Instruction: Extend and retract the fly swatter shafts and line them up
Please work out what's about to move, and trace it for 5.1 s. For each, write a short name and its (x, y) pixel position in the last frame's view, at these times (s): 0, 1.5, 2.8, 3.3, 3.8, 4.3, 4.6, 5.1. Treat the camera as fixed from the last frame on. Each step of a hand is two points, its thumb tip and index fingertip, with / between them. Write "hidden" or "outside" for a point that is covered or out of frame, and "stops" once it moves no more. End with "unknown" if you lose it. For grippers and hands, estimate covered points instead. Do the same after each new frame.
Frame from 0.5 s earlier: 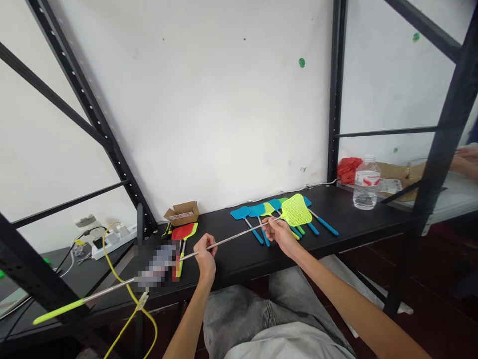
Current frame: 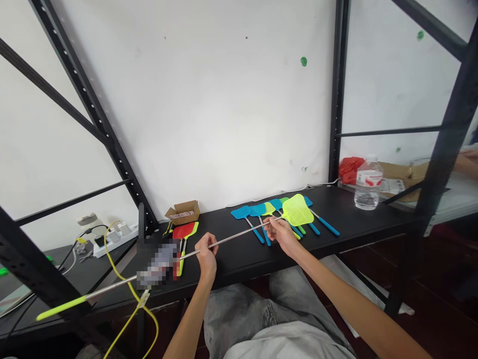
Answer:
neon yellow telescopic fly swatter: (220, 241) (221, 241) (219, 245) (220, 245) (224, 236) (222, 239) (215, 248) (208, 250)
left hand: (211, 237)/(213, 248) (211, 236)/(213, 247) (223, 234)/(219, 253) (227, 234)/(225, 253) (220, 232)/(216, 249) (223, 232)/(220, 250) stops
right hand: (271, 218)/(265, 223) (272, 217)/(266, 223) (282, 213)/(273, 223) (277, 215)/(267, 225) (297, 201)/(294, 206) (292, 203)/(296, 210) (282, 210)/(285, 216) (280, 212)/(281, 225)

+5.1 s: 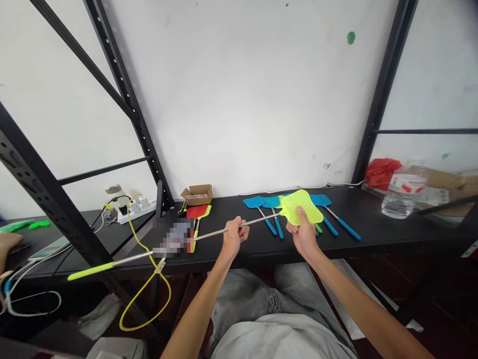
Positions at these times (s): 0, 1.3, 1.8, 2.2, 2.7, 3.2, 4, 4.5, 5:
neon yellow telescopic fly swatter: (223, 231) (267, 209) (265, 210) (263, 211) (261, 216) (270, 211) (279, 211) (280, 216) (282, 215)
left hand: (242, 216)/(237, 234) (205, 207)/(211, 224) (197, 209)/(202, 224) (205, 210)/(206, 225) (219, 211)/(224, 228) (210, 208)/(219, 223) (206, 209)/(209, 226) (226, 214)/(228, 231) (229, 217)/(231, 233)
right hand: (300, 206)/(299, 219) (340, 190)/(328, 193) (330, 192)/(320, 198) (326, 193)/(313, 200) (312, 199)/(300, 205) (325, 195)/(312, 202) (329, 198)/(319, 205) (311, 203)/(300, 210) (313, 203)/(301, 210)

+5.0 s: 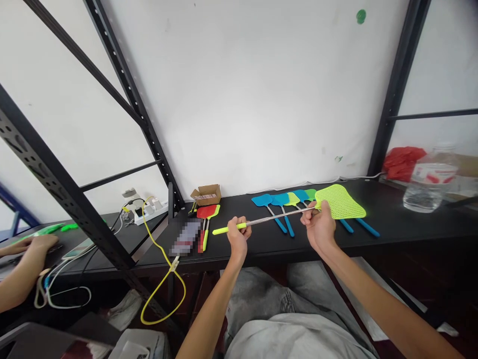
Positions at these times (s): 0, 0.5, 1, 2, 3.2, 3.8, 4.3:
neon yellow telescopic fly swatter: (291, 212) (307, 205) (308, 204) (263, 207) (260, 213) stops
red telescopic fly swatter: (203, 225) (203, 225) (203, 225) (203, 225) (212, 223) (213, 221) (243, 213)
left hand: (238, 217)/(240, 232) (235, 211)/(233, 228) (235, 211)/(235, 228) (263, 221)/(265, 218) (216, 231)/(221, 222) (213, 228)/(218, 220) (245, 213)/(247, 210)
right hand: (324, 200)/(312, 207) (349, 186)/(329, 196) (345, 187)/(327, 197) (292, 208)/(286, 213) (289, 213)/(283, 219) stops

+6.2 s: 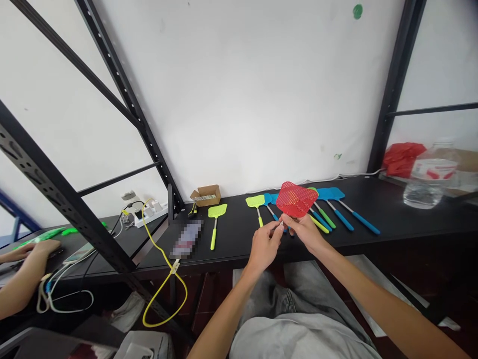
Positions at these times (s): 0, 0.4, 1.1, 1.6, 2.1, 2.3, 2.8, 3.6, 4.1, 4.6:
red telescopic fly swatter: (278, 226) (280, 229) (278, 225) (274, 226) (282, 219) (285, 215) (289, 213) (291, 212) (293, 208) (292, 208)
left hand: (284, 226)/(287, 227) (283, 230)/(287, 230) (282, 225)/(287, 233) (279, 227)/(282, 237) (274, 227)/(272, 237) (272, 227)/(270, 236) (276, 228)/(274, 233) (271, 226)/(271, 233) (264, 227)/(262, 236) (259, 226)/(257, 234)
right hand: (282, 214)/(280, 220) (282, 216)/(282, 223) (285, 212)/(276, 217) (279, 220)/(277, 225) (299, 201)/(299, 206) (306, 196)/(305, 199) (280, 215)/(275, 224) (290, 205)/(287, 214) (307, 196)/(304, 203) (309, 195)/(305, 201)

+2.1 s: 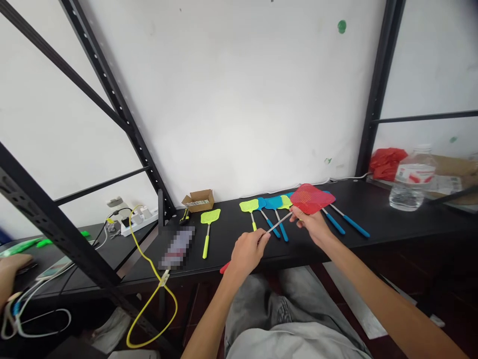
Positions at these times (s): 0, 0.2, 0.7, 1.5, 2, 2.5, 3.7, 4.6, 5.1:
red telescopic fly swatter: (276, 224) (279, 220) (283, 218) (285, 217) (287, 213) (286, 213) (291, 213) (296, 209) (297, 209)
left hand: (268, 234)/(267, 243) (266, 233)/(265, 242) (270, 234)/(268, 239) (265, 232)/(265, 239) (258, 234)/(257, 242) (253, 233)/(251, 241) (261, 233)/(259, 241) (251, 232)/(250, 240) (249, 233)/(249, 240)
right hand: (292, 206)/(292, 211) (300, 201)/(299, 204) (274, 221)/(269, 230) (284, 210)/(281, 219) (301, 201)/(298, 208) (302, 200)/(298, 206) (280, 215)/(274, 223) (296, 204)/(291, 211) (300, 202)/(295, 209)

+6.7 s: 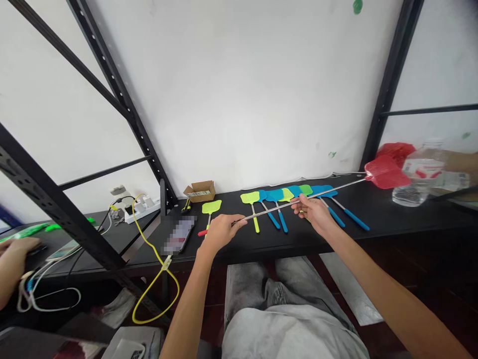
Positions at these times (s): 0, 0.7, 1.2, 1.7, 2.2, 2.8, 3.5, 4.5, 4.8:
red telescopic fly swatter: (305, 199) (309, 198) (309, 197) (296, 197) (263, 203) (234, 204) (227, 208) (231, 212) (233, 207)
left hand: (246, 221)/(246, 223) (235, 221)/(235, 223) (231, 220)/(231, 220) (235, 211)/(240, 205) (233, 204)/(237, 213) (212, 205)/(212, 207) (206, 202)/(210, 211) (223, 207)/(218, 223) (221, 207)/(218, 221)
right hand: (300, 195)/(293, 203) (314, 190)/(309, 197) (315, 191)/(311, 196) (314, 193)/(308, 194) (294, 200)/(287, 201) (307, 193)/(303, 195) (330, 184)/(316, 188) (335, 187)/(324, 192) (336, 182)/(324, 187)

